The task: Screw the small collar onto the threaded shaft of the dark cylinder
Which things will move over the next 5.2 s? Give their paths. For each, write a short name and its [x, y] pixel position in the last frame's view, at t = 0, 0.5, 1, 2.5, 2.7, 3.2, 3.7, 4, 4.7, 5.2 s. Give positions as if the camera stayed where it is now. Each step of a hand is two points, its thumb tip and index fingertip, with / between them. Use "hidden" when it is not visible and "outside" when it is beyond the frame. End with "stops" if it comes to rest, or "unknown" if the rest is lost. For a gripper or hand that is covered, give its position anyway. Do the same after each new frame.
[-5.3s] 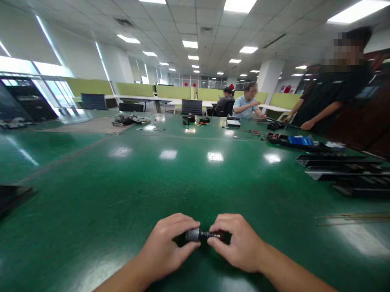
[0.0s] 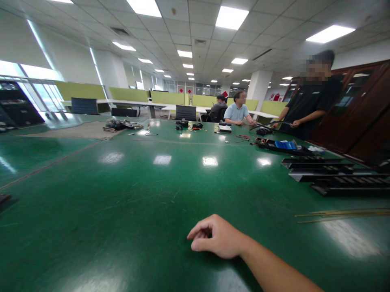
right hand: [192, 251]/[188, 241] [192, 253]/[187, 242] [196, 234]/[191, 225] [193, 249]/[192, 243] [193, 246]/[192, 242] [193, 244]/[192, 243] [194, 245]/[192, 243] [194, 245]/[193, 243] [194, 242]/[192, 241] [195, 239]/[194, 240]

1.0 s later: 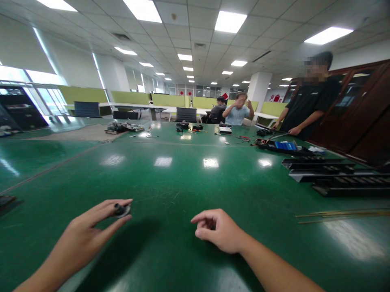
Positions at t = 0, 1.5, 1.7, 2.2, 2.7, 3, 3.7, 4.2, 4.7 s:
dark cylinder with threaded shaft and collar: hidden [186, 240] [185, 238] [185, 238] [184, 239] [184, 238] [183, 236] [182, 235] [181, 232]
right hand: [196, 234]/[191, 225] [194, 249]/[192, 243] [194, 246]/[192, 242] [193, 244]/[193, 243] [194, 245]/[193, 243] [195, 245]/[193, 243] [194, 241]/[193, 241] [195, 239]/[194, 240] [197, 238]/[195, 239]

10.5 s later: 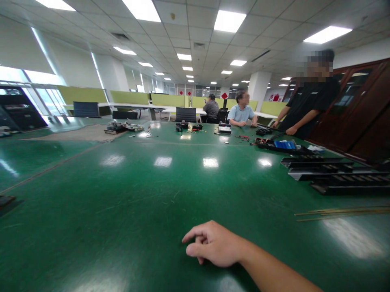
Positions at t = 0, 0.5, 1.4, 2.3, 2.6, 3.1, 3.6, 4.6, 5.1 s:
right hand: [188, 253]/[182, 245] [197, 236]/[193, 227] [198, 260]/[196, 243] [196, 251]/[199, 255] [197, 251]/[201, 255] [197, 250]/[201, 254] [197, 251]/[200, 253] [199, 248]/[200, 250] [200, 246]/[200, 248]

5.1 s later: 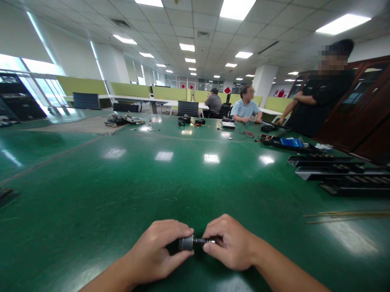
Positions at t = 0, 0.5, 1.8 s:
dark cylinder with threaded shaft and collar: [190, 243] [189, 241] [186, 236]

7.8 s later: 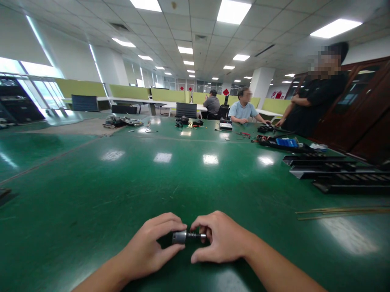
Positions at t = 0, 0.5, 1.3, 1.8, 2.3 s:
right hand: [193, 266]/[191, 236] [192, 260]/[193, 245] [193, 245]/[200, 251] stops

